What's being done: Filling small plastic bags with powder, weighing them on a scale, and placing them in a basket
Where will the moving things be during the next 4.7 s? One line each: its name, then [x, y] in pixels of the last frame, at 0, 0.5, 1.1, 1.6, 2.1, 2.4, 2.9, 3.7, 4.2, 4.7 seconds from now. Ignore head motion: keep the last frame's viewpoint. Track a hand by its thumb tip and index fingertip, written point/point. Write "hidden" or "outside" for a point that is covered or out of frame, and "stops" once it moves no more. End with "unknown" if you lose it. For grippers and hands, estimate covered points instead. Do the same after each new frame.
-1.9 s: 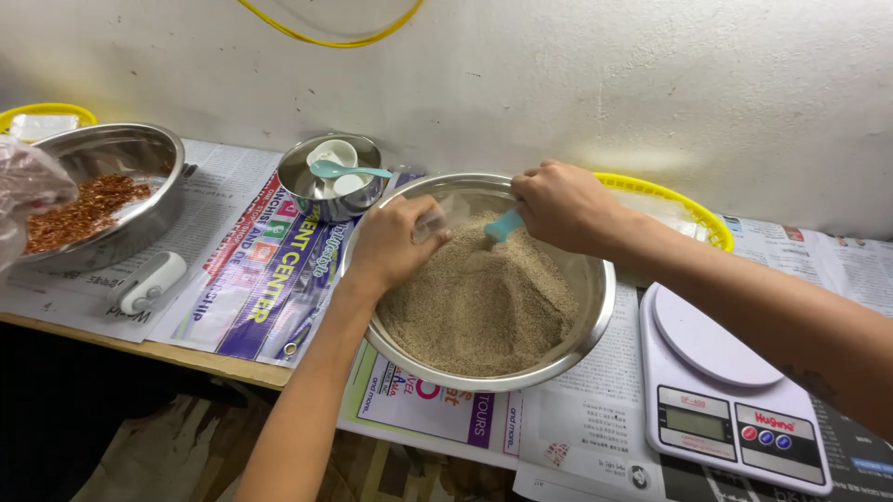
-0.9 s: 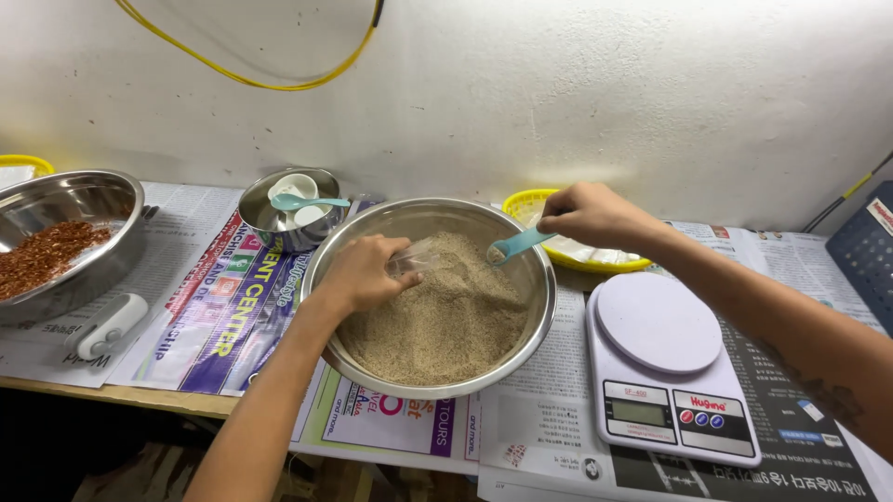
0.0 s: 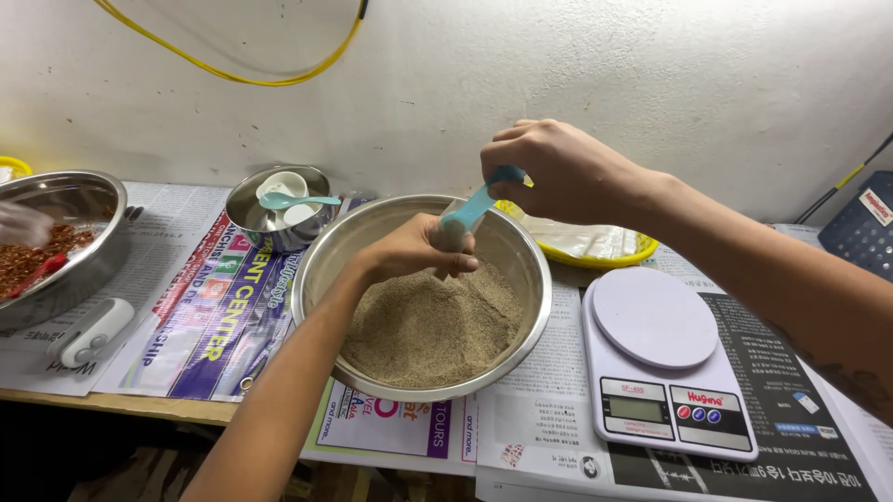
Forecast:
teal plastic measuring scoop: [474, 206] [525, 214] [513, 319] stops
small clear plastic bag: [449, 237] [407, 205] [479, 186] [665, 238] [664, 274] [659, 284] [662, 285] [654, 289] [652, 284] [644, 287]
left hand: [480, 269]/[475, 259] [440, 223]/[436, 222] [537, 219]/[519, 212] [722, 260]/[664, 199] [654, 271]/[651, 269] [654, 281]/[650, 276] [649, 286]/[636, 246] [651, 294]/[644, 287] [646, 306]/[638, 280] [647, 306]/[640, 293]
right hand: [496, 192]/[495, 186] [547, 212]/[550, 206] [542, 272]/[547, 259] [682, 257]/[678, 251] [679, 278]/[678, 270] [671, 295]/[672, 287] [676, 288]/[673, 278] [672, 288]/[672, 279] [661, 299]/[666, 290] [654, 300]/[659, 292]

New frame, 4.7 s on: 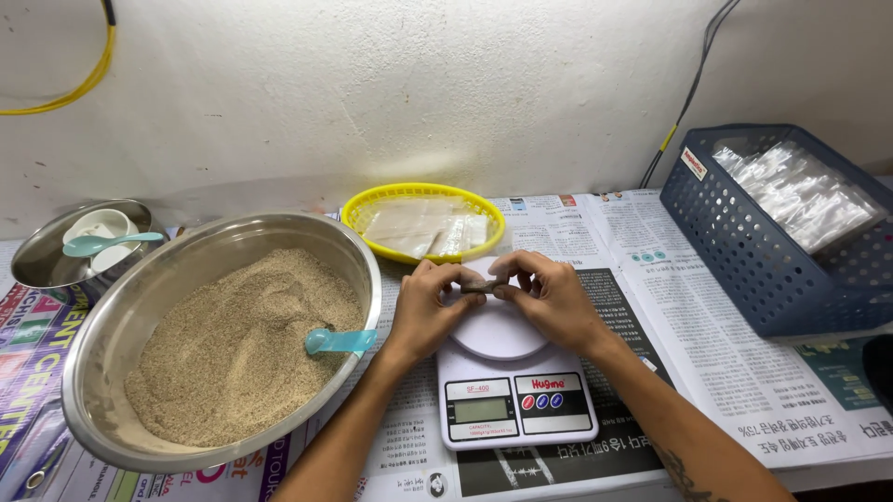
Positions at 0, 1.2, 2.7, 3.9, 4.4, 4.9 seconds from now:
small clear plastic bag: [481, 279] [484, 276] [484, 279] [813, 212] [806, 214] [788, 238]
left hand: [488, 298]/[481, 285] [490, 290]/[480, 283] [493, 291]/[486, 284] [535, 252]/[536, 237] [781, 227]/[779, 229] [754, 249]/[754, 238]
right hand: [491, 291]/[492, 282] [493, 275]/[492, 269] [493, 296]/[495, 269] [816, 186]/[818, 193] [813, 202]/[815, 200] [800, 242]/[781, 242]

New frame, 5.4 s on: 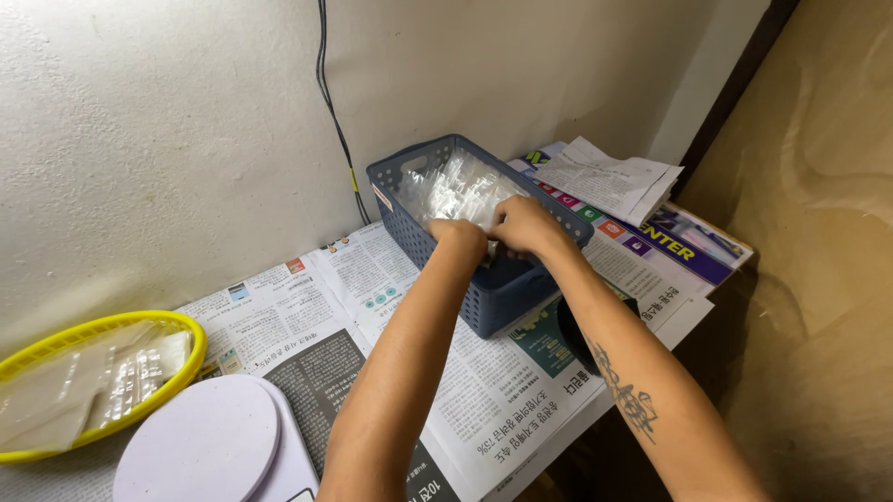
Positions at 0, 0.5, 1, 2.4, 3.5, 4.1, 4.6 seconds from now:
small clear plastic bag: [493, 240] [492, 244] [501, 220] hidden hidden hidden hidden
small clear plastic bag: hidden hidden hidden hidden [99, 378] [21, 323] [81, 484]
left hand: [475, 241]/[469, 238] [471, 252]/[478, 234] [461, 252]/[472, 238] [164, 469]/[140, 444] outside [62, 492]/[69, 489] [97, 487]/[28, 452]
right hand: [489, 232]/[491, 237] [503, 254]/[504, 250] [492, 267]/[498, 264] [227, 316]/[234, 308] [73, 359]/[68, 348] [44, 354]/[29, 290] [137, 471]/[96, 471]

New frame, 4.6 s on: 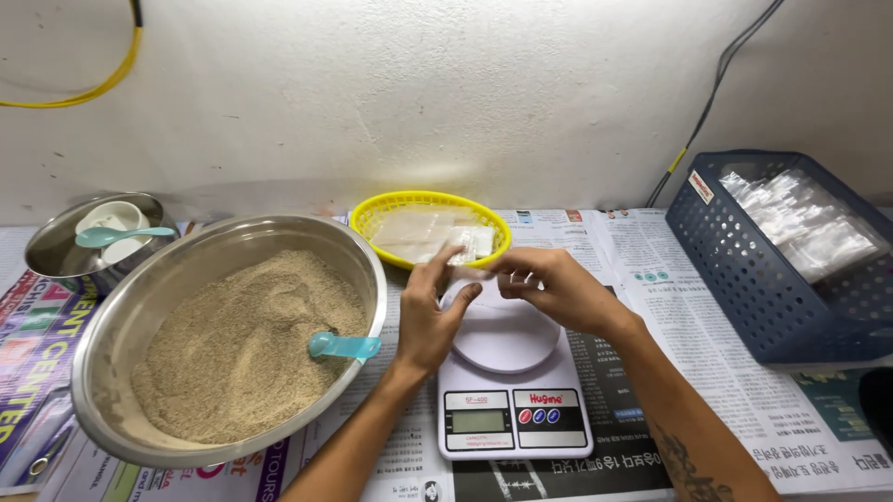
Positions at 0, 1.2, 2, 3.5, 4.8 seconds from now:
small clear plastic bag: [474, 279] [485, 296] [496, 294] [485, 286] [476, 290]
left hand: [480, 286]/[458, 243] [483, 278]/[475, 285] [504, 297]/[496, 302] [493, 285]/[482, 293] [517, 296]/[497, 281]
right hand: [504, 290]/[486, 276] [486, 287]/[492, 282] [503, 264]/[505, 269] [493, 280]/[503, 267] [532, 247]/[524, 244]

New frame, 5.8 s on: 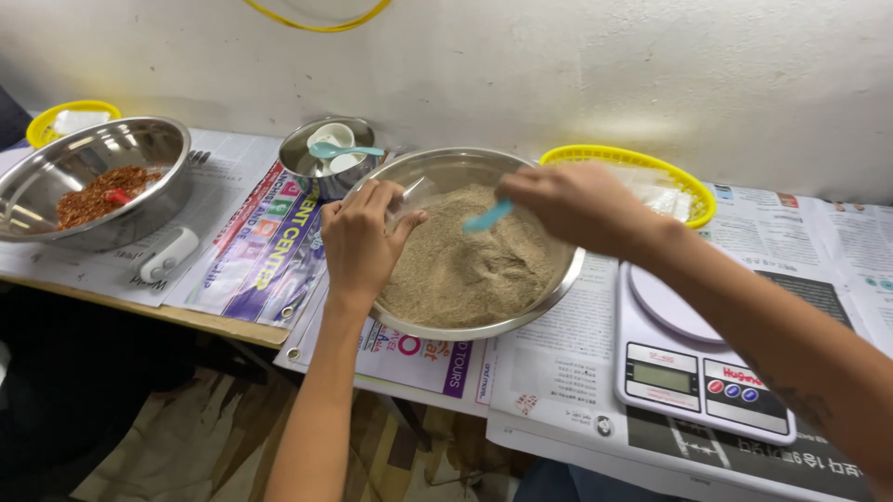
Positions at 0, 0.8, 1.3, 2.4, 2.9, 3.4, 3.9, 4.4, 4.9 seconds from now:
teal plastic measuring scoop: [490, 216] [478, 193] [502, 163] [509, 159] [496, 167] [495, 164] [464, 197] [483, 202] [485, 261]
small clear plastic bag: [405, 199] [407, 200] [403, 205] [424, 188] [428, 191] [433, 198] [432, 216] [422, 190] [438, 221]
left hand: [428, 218]/[402, 203] [422, 218]/[395, 214] [419, 224]/[396, 215] [433, 210]/[418, 205] [434, 214]/[423, 210] [452, 223]/[432, 206] [456, 237]/[450, 220] [435, 179]/[440, 201] [463, 212]/[446, 192]
right hand: [530, 197]/[509, 197] [492, 179]/[485, 181] [540, 152]/[529, 150] [554, 145]/[538, 141] [536, 152]/[522, 151] [540, 152]/[528, 151] [498, 175]/[481, 175] [511, 193]/[503, 189] [501, 254]/[504, 257]

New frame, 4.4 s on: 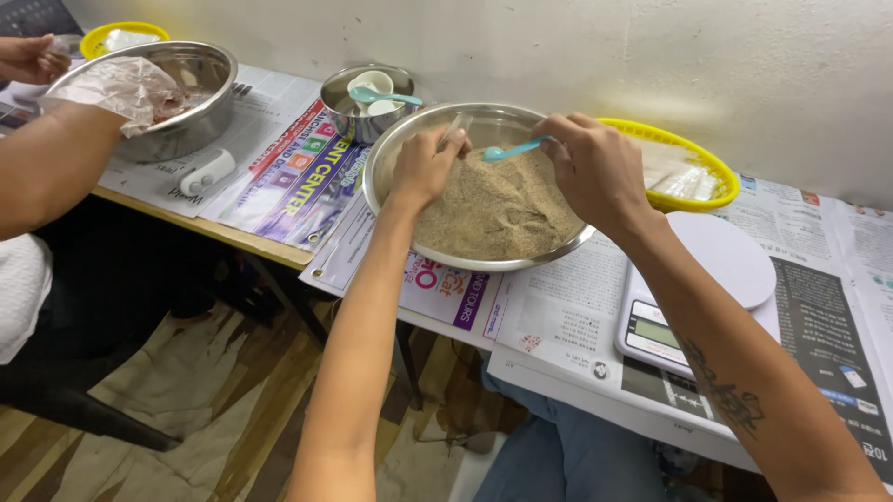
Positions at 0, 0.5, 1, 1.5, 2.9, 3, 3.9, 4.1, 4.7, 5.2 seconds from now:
teal plastic measuring scoop: [513, 149] [506, 208] [515, 222] stops
small clear plastic bag: [455, 135] [468, 162] [584, 167] [769, 179] [710, 210] [717, 215] [712, 229] [714, 229] [747, 241] [722, 227]
left hand: [469, 125]/[470, 150] [493, 155]/[479, 135] [614, 150]/[590, 153] [758, 192]/[736, 118] [714, 231]/[710, 217] [713, 234]/[713, 214] [712, 235]/[700, 232] [710, 223]/[704, 231] [723, 258]/[719, 252] [721, 238]/[718, 226]
right hand: [542, 141]/[534, 137] [523, 200]/[525, 205] [605, 178]/[611, 172] [763, 190]/[767, 190] [737, 219]/[739, 209] [727, 225]/[732, 217] [710, 240]/[713, 227] [716, 231]/[721, 225] [739, 220]/[743, 218] [718, 235]/[729, 221]

